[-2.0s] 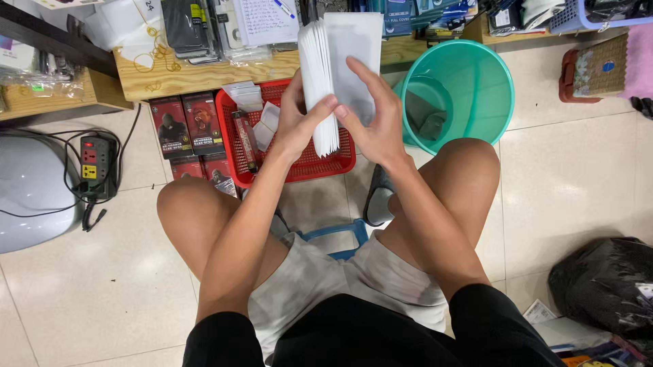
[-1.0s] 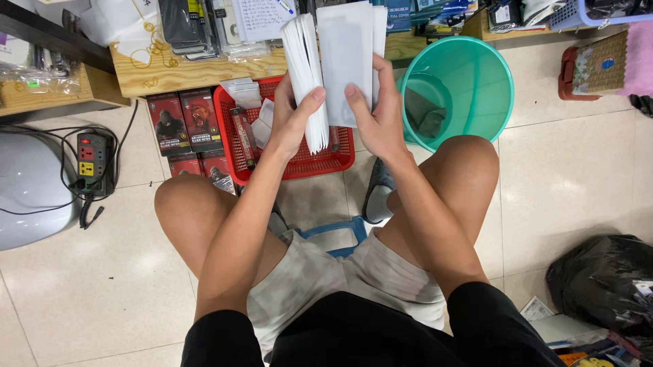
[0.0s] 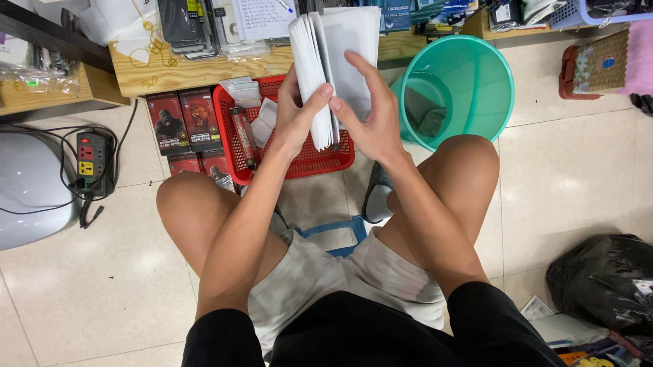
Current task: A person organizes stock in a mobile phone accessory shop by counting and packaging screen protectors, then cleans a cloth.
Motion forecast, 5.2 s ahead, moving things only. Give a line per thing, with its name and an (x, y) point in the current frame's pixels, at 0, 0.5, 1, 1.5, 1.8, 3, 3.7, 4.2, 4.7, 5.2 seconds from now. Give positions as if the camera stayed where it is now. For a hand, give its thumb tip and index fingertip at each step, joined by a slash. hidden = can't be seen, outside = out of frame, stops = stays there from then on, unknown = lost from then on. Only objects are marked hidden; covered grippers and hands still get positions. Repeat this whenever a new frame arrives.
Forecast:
left hand: (328, 87)/(323, 65) (324, 88)/(318, 65) (311, 87)/(311, 60) (329, 88)/(320, 61) (323, 86)/(315, 64) (327, 87)/(319, 61) (319, 82)/(314, 67) (315, 82)/(310, 49) (328, 83)/(319, 62) (318, 77)/(312, 60)
right hand: (333, 98)/(347, 56) (349, 87)/(365, 61) (355, 81)/(366, 56) (325, 105)/(340, 59) (335, 96)/(342, 61) (326, 104)/(342, 62) (353, 88)/(349, 67) (354, 83)/(375, 56) (327, 100)/(331, 89) (355, 87)/(360, 71)

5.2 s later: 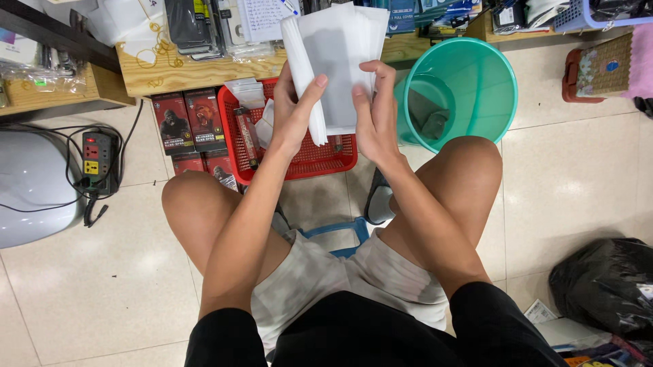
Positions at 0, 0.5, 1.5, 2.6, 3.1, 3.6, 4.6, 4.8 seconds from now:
left hand: (323, 78)/(316, 62) (316, 77)/(311, 46) (314, 71)/(317, 62) (315, 76)/(317, 61) (327, 79)/(316, 51) (316, 74)/(315, 69) (332, 77)/(320, 53) (327, 74)/(318, 53)
right hand: (360, 88)/(364, 73) (353, 88)/(346, 70) (345, 94)/(346, 95) (352, 92)/(337, 78) (329, 104)/(326, 108) (348, 92)/(348, 80) (328, 105)/(327, 101) (331, 101)/(330, 105)

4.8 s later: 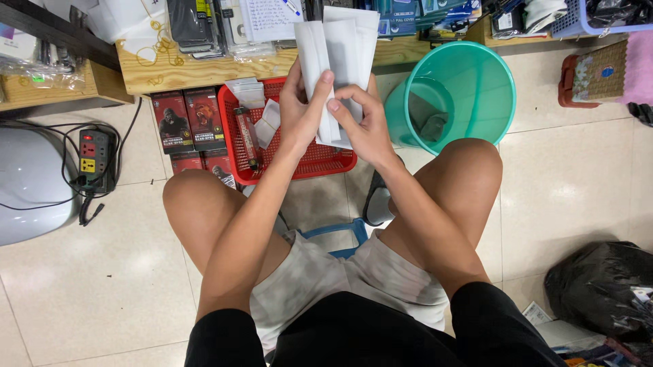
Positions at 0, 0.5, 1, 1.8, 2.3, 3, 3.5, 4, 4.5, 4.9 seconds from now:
stack of screen protectors in white sleeves: (335, 67) (336, 70) (340, 71) (301, 88) (311, 102) (251, 86) (256, 79) (286, 133) (277, 134) (277, 134)
left hand: (329, 74)/(319, 53) (318, 70)/(320, 62) (306, 66)/(321, 67) (326, 77)/(304, 65) (352, 138)/(315, 66) (294, 84)/(231, 74) (282, 85)/(213, 84) (327, 98)/(314, 77) (318, 97)/(291, 64) (313, 89)/(309, 72)
right hand: (332, 101)/(331, 104) (356, 89)/(345, 75) (346, 93)/(339, 71) (317, 127)/(319, 85) (341, 86)/(310, 82) (309, 100)/(297, 73) (282, 119)/(282, 115) (292, 144)/(301, 142) (286, 46)/(290, 57) (293, 10)/(285, 38)

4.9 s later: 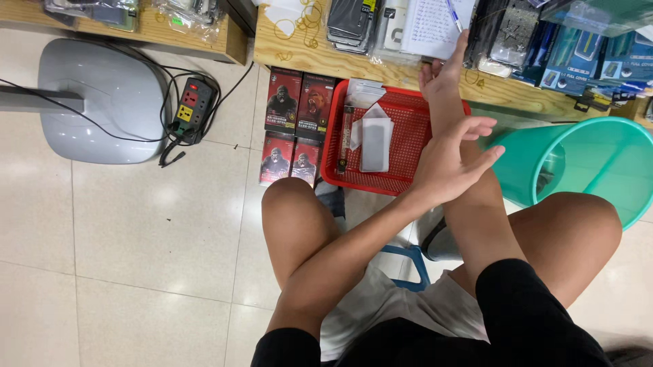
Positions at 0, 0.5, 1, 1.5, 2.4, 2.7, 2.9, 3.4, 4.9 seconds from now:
white notebook with handwritten list: (437, 24) (437, 24) (437, 24) (437, 24) (445, 29) (454, 55) (471, 83) (599, 218) (617, 254)
blue and white pen: (454, 15) (454, 15) (460, 26) (445, 72) (449, 81) (479, 95) (507, 125) outside (587, 345)
left hand: (496, 149)/(490, 125) (503, 148)/(497, 123) (509, 153)/(504, 127) (520, 154)/(514, 129) (511, 145)/(504, 118) (458, 102)/(417, 84) (455, 96)/(425, 100) (591, 232)/(565, 204) (608, 264)/(596, 249)
right hand: (463, 35)/(434, 57) (458, 42)/(443, 59) (466, 46)/(452, 28) (453, 69)/(442, 72) (442, 58)/(439, 71) (465, 79)/(467, 87) (485, 117)/(490, 123) outside (580, 302)/(575, 306)

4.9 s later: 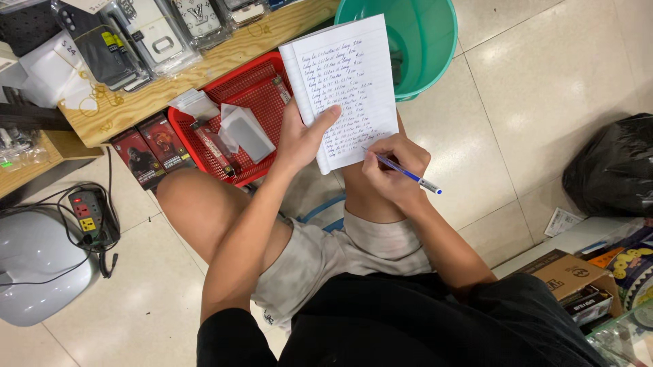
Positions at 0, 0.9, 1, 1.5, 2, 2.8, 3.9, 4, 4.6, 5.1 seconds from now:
white notebook with handwritten list: (341, 92) (337, 92) (337, 93) (338, 93) (337, 92) (337, 93) (287, 93) (271, 98) (239, 104) (218, 86)
blue and white pen: (406, 173) (401, 173) (401, 174) (404, 173) (404, 172) (405, 172) (336, 121) (313, 118) (258, 100) (238, 129)
left hand: (339, 105)/(331, 100) (335, 105)/(329, 100) (335, 106)/(329, 101) (335, 107)/(330, 100) (335, 107)/(329, 101) (337, 107)/(329, 100) (278, 81)/(290, 87) (260, 82)/(277, 87) (222, 88)/(251, 92) (216, 88)/(225, 81)
right hand: (366, 146)/(370, 151) (362, 147)/(367, 151) (364, 147)/(367, 152) (364, 146)/(369, 152) (368, 144)/(373, 148) (373, 143)/(377, 148) (362, 117)/(330, 86) (325, 108)/(311, 83) (262, 94)/(255, 91) (251, 135)/(241, 92)

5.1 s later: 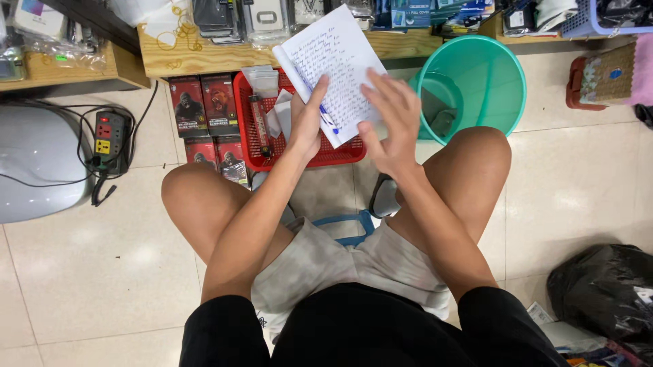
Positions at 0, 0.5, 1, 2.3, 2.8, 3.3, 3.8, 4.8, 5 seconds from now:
stack of screen protectors in white sleeves: (286, 120) (286, 120) (286, 120) (295, 115) (295, 109) (313, 52) (351, 85) (394, 69) (409, 58)
white notebook with handwritten list: (332, 74) (332, 61) (295, 25) (302, 15) stops
blue and white pen: (328, 118) (302, 73) (280, 37) (281, 18) stops
left hand: (326, 75)/(326, 73) (321, 72)/(319, 64) (310, 65)/(277, 54) (351, 80)/(337, 61) (346, 69)/(333, 52) (356, 51)/(317, 52) (383, 97)/(344, 38) (341, 121)/(309, 88) (284, 140)/(256, 127)
right hand: (353, 130)/(357, 89) (333, 118)/(334, 105) (292, 54)/(296, 50) (288, 132)/(310, 127) (301, 118)/(312, 117) (333, 84)/(342, 71) (410, 76)/(373, 65) (389, 69)/(401, 72) (405, 51)/(432, 56)

